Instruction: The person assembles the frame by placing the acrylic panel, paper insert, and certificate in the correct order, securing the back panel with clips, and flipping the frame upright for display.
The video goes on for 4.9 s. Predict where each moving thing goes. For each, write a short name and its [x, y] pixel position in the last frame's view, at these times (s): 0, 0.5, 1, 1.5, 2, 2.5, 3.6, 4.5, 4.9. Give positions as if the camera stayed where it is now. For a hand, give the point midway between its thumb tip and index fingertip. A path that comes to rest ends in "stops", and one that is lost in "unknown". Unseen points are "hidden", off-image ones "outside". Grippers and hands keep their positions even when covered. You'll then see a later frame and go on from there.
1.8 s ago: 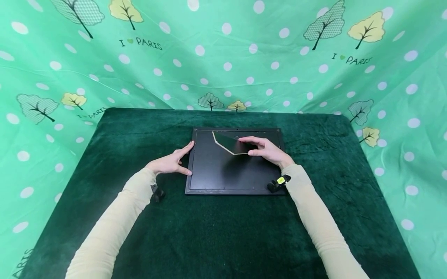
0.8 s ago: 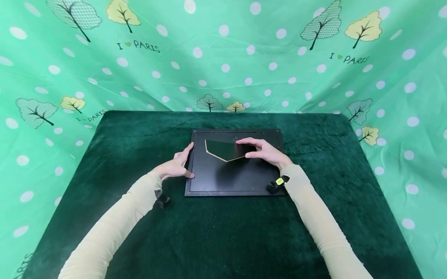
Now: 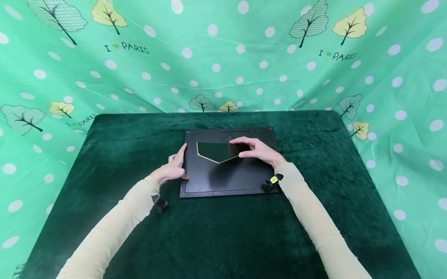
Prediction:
left hand: [183, 160] [184, 156] [181, 145] [183, 144] [182, 144] [183, 140] stops

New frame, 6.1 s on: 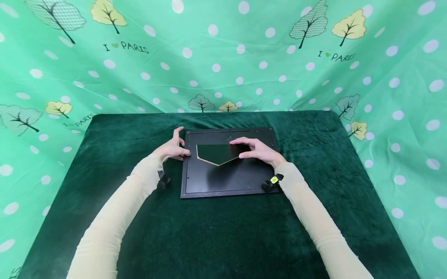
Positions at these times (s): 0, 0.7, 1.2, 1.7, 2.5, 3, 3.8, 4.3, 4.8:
left hand: [183, 140] [180, 143] [183, 152] [187, 147] [195, 145] stops
right hand: [232, 149] [231, 150] [232, 148] [232, 148] [251, 134] [249, 135] [249, 136] [249, 136] [250, 130]

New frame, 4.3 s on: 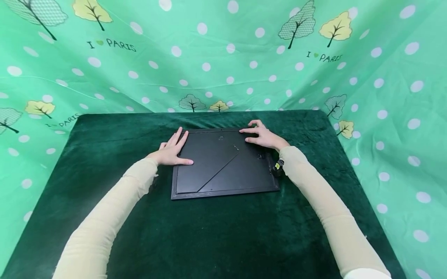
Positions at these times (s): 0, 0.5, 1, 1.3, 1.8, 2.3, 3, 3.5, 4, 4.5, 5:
right hand: [241, 136] [242, 130] [240, 129] [240, 129] [239, 129] [240, 129] [240, 130] [240, 130] [242, 126] [263, 132] [260, 136]

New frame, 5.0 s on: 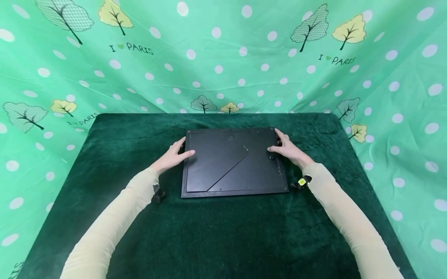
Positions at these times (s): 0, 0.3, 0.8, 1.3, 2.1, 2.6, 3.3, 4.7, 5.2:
black picture frame: [233, 161] [232, 156] [230, 139] [225, 125] [225, 132] [220, 129] [219, 129] [192, 138] [192, 140]
black back panel with kickstand: [233, 160] [232, 156] [230, 140] [225, 127] [225, 134] [221, 133] [223, 139] hidden hidden
left hand: [186, 143] [182, 137] [173, 115] [164, 102] [154, 105] [149, 112] [179, 146] [203, 172] [207, 169]
right hand: [271, 137] [274, 131] [282, 110] [279, 97] [287, 98] [280, 91] [259, 68] [180, 76] [185, 78]

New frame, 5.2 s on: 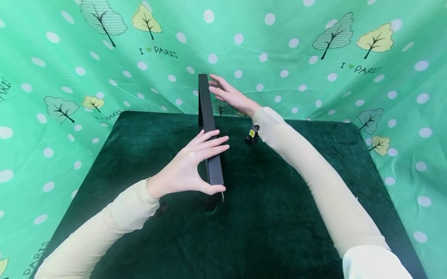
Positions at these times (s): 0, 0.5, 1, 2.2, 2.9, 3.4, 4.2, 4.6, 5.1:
black picture frame: [211, 139] [209, 139] [209, 139] [227, 143] [230, 143] [228, 143] [230, 143] [233, 148] [240, 152]
left hand: [224, 168] [224, 164] [224, 163] [254, 160] [246, 134] [220, 84] [222, 76] [214, 81] [197, 88]
right hand: [207, 81] [210, 139] [216, 141] [248, 135] [257, 134] [261, 142] [249, 164] [267, 163] [289, 157]

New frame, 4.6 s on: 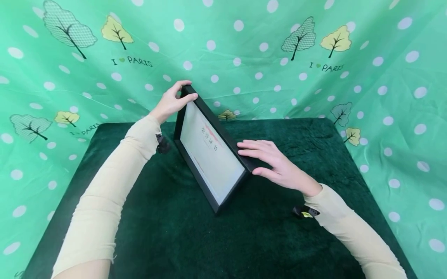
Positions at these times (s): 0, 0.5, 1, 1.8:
black picture frame: [212, 150] [218, 155] [218, 154] [223, 154]
left hand: [189, 86] [172, 94] [166, 95] [153, 122]
right hand: [243, 162] [264, 155] [269, 160] [287, 126]

